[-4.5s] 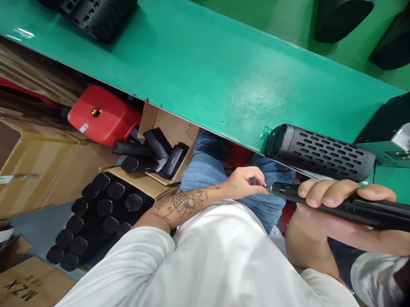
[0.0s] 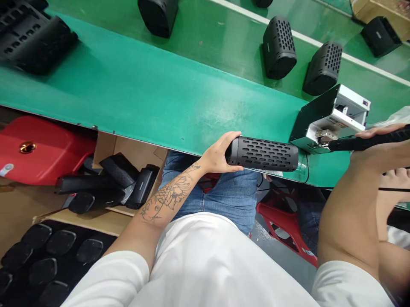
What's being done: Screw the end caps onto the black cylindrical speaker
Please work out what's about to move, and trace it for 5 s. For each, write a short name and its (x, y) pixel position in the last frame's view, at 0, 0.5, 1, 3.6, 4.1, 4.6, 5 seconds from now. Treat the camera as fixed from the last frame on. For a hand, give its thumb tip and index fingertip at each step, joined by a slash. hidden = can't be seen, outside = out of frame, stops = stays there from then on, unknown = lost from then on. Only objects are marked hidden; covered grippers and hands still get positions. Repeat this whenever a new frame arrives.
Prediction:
black cylindrical speaker: (263, 154) (264, 154) (264, 156) (258, 153) (257, 153) (259, 156) (257, 161)
black electric screwdriver: hidden hidden (326, 173) hidden (270, 162) (390, 121) (390, 128)
left hand: (243, 172)/(243, 133) (243, 173)/(243, 132) (243, 173)/(243, 132) (243, 169)/(242, 132) (243, 169)/(241, 131) (249, 202)/(250, 182) (256, 181)/(284, 173)

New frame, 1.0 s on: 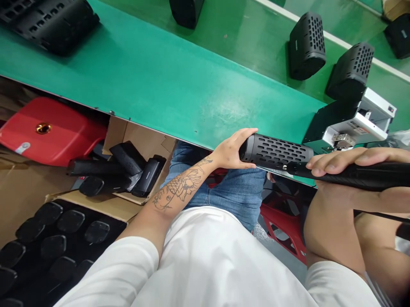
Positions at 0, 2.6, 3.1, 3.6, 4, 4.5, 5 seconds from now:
black cylindrical speaker: (277, 155) (271, 152) (270, 152) (271, 155) (268, 159) (281, 153) (276, 152)
black electric screwdriver: (356, 175) hidden (304, 158) outside outside outside outside
left hand: (255, 170)/(259, 129) (255, 167)/(258, 129) (255, 166)/(258, 128) (257, 200)/(262, 180) (267, 179)/(297, 173) (281, 162)/(289, 138) (223, 121)/(223, 117)

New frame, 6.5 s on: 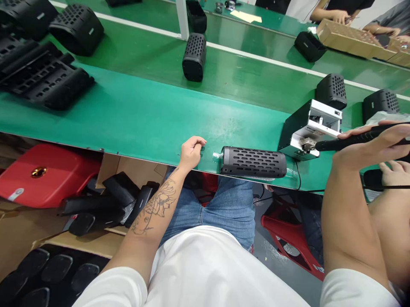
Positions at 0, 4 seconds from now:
black electric screwdriver: (364, 138) (329, 175)
left hand: (199, 145)/(204, 146) (232, 178)/(232, 147)
right hand: outside/(386, 126) outside/(329, 159)

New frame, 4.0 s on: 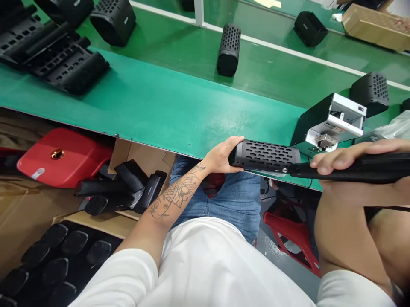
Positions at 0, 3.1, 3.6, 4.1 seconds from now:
black cylindrical speaker: (265, 157) hidden hidden (224, 117)
black electric screwdriver: (356, 169) hidden hidden (254, 140)

